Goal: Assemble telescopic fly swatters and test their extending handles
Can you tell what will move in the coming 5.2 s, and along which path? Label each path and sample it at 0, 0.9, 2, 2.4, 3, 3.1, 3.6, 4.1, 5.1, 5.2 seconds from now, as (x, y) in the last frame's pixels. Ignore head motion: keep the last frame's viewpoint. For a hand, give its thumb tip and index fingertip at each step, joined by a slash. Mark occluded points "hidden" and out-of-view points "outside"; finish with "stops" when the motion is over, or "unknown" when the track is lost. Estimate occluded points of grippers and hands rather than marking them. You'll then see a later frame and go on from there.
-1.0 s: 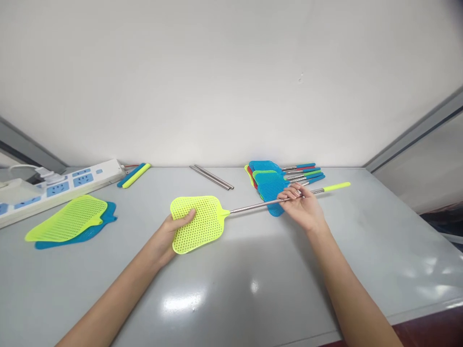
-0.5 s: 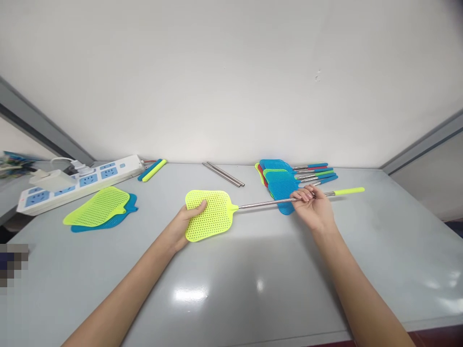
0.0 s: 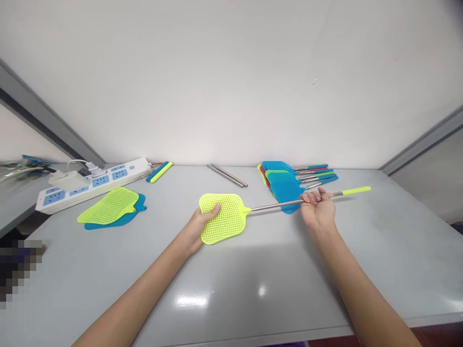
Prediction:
lime green fly swatter with metal shaft: (275, 206) (278, 207) (235, 214) (228, 229) (230, 228) (232, 227) (234, 226) (236, 225) (244, 221) (243, 219)
left hand: (223, 206)/(230, 202) (226, 210)/(236, 208) (233, 213)/(243, 222) (239, 219)/(246, 237) (241, 220)/(230, 239) (241, 220)/(229, 239) (239, 220)/(228, 239) (239, 220)/(229, 239) (228, 217)/(237, 241) (226, 215)/(236, 241)
right hand: (326, 193)/(324, 188) (320, 196)/(324, 192) (285, 198)/(291, 204) (276, 201)/(282, 216) (293, 192)/(300, 208) (295, 191)/(303, 206) (304, 188)/(312, 202) (304, 188)/(313, 201) (308, 185)/(315, 195) (308, 185)/(314, 194)

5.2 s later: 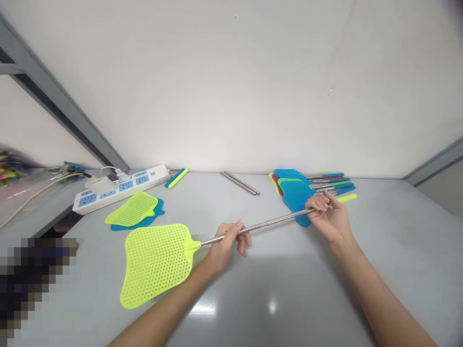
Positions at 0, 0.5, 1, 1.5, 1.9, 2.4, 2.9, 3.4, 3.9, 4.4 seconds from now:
lime green fly swatter with metal shaft: (258, 226) (266, 232) (261, 233) (260, 233) (259, 233) (259, 233) (255, 232) (256, 233) (254, 235) (256, 238)
left hand: (241, 221)/(251, 247) (252, 231)/(264, 259) (249, 230)/(261, 256) (246, 229)/(261, 257) (245, 230)/(260, 258) (246, 229)/(260, 258) (247, 230)/(239, 254) (247, 231)/(234, 254) (248, 233)/(235, 256) (251, 234)/(248, 264)
right hand: (324, 193)/(331, 203) (311, 193)/(315, 206) (303, 197)/(310, 208) (299, 200)/(306, 211) (296, 201)/(303, 213) (298, 200)/(304, 212) (307, 200)/(307, 214) (307, 203)/(308, 221) (303, 207)/(304, 225) (298, 211)/(299, 227)

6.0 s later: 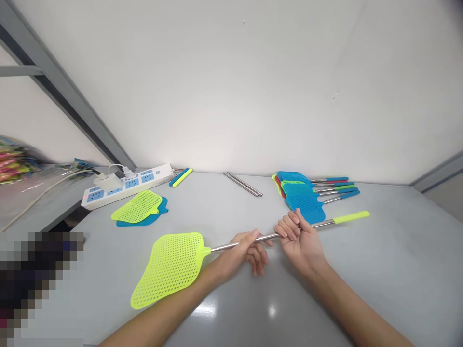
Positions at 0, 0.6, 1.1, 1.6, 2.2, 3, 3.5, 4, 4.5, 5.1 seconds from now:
lime green fly swatter with metal shaft: (261, 238) (264, 223) (269, 225) (270, 221) (284, 211) (280, 213) (278, 215) (276, 215) (275, 216) (279, 223)
left hand: (256, 230)/(272, 245) (223, 215)/(240, 225) (233, 218)/(249, 236) (233, 211)/(245, 220) (233, 213)/(244, 222) (234, 212)/(241, 204) (233, 210)/(238, 206) (233, 211)/(237, 206) (232, 210)/(234, 208) (236, 215)/(240, 211)
right hand: (299, 209)/(300, 224) (304, 205)/(310, 215) (309, 202)/(314, 213) (312, 203)/(316, 214) (331, 196)/(333, 208) (322, 200)/(327, 210) (316, 203)/(321, 211) (314, 204)/(320, 211) (310, 205)/(316, 211) (312, 214)/(319, 221)

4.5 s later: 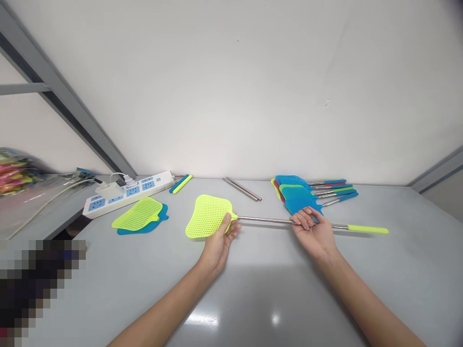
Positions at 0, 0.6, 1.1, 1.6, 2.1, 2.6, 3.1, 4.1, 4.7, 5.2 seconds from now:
lime green fly swatter with metal shaft: (273, 221) (278, 227) (277, 231) (279, 233) (279, 234) (280, 236) (281, 239) (258, 225) (262, 223) (263, 222)
left hand: (230, 216)/(233, 213) (235, 221)/(238, 216) (233, 221)/(238, 218) (236, 224)/(239, 221) (237, 226)/(239, 222) (240, 228)/(244, 224) (243, 231)/(247, 226) (223, 218)/(229, 220) (232, 218)/(232, 218) (234, 219)/(234, 219)
right hand: (308, 209)/(314, 215) (310, 218)/(317, 224) (309, 222)/(316, 231) (310, 224)/(315, 231) (308, 225)/(314, 233) (305, 228)/(312, 236) (301, 231)/(309, 238) (273, 214)/(268, 216) (276, 214)/(273, 217) (276, 214)/(273, 217)

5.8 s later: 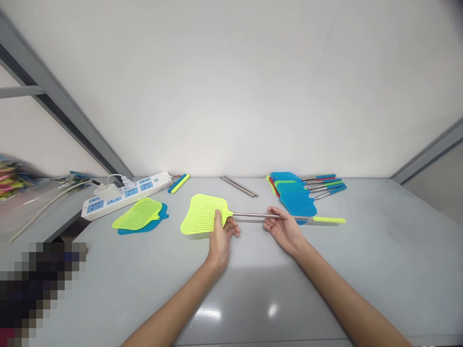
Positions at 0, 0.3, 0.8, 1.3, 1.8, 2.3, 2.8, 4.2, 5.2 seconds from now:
left hand: (221, 209)/(234, 214) (226, 210)/(233, 221) (227, 210)/(234, 222) (228, 210)/(235, 223) (229, 209)/(235, 223) (229, 210)/(234, 225) (230, 212)/(236, 229) (235, 218)/(241, 240) (238, 218)/(244, 228)
right hand: (274, 206)/(271, 209) (274, 206)/(271, 209) (275, 206)/(272, 209) (275, 206)/(272, 209) (275, 206)/(272, 208) (276, 206)/(271, 209) (275, 207)/(279, 225) (270, 212)/(271, 231) (265, 214)/(267, 233)

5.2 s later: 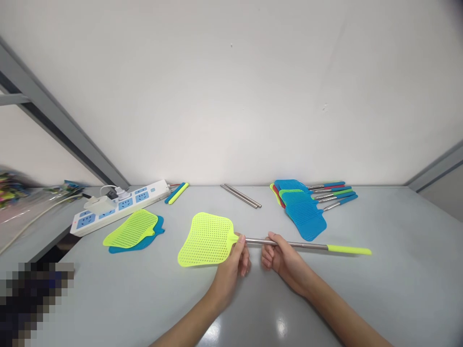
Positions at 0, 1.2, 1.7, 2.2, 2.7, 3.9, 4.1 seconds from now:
lime green fly swatter with metal shaft: (270, 242) (271, 238) (276, 244) (273, 253) (281, 266) (268, 259) (274, 260)
left hand: (241, 237)/(248, 250) (237, 242)/(241, 267) (251, 247)/(250, 272) (261, 254)/(266, 281) (275, 274)/(277, 300) (253, 250)/(260, 284) (263, 254)/(266, 287)
right hand: (271, 233)/(274, 256) (314, 212)/(320, 217) (325, 211)/(334, 223) (316, 212)/(324, 226) (313, 214)/(323, 228) (319, 222)/(320, 239) (320, 219)/(323, 236)

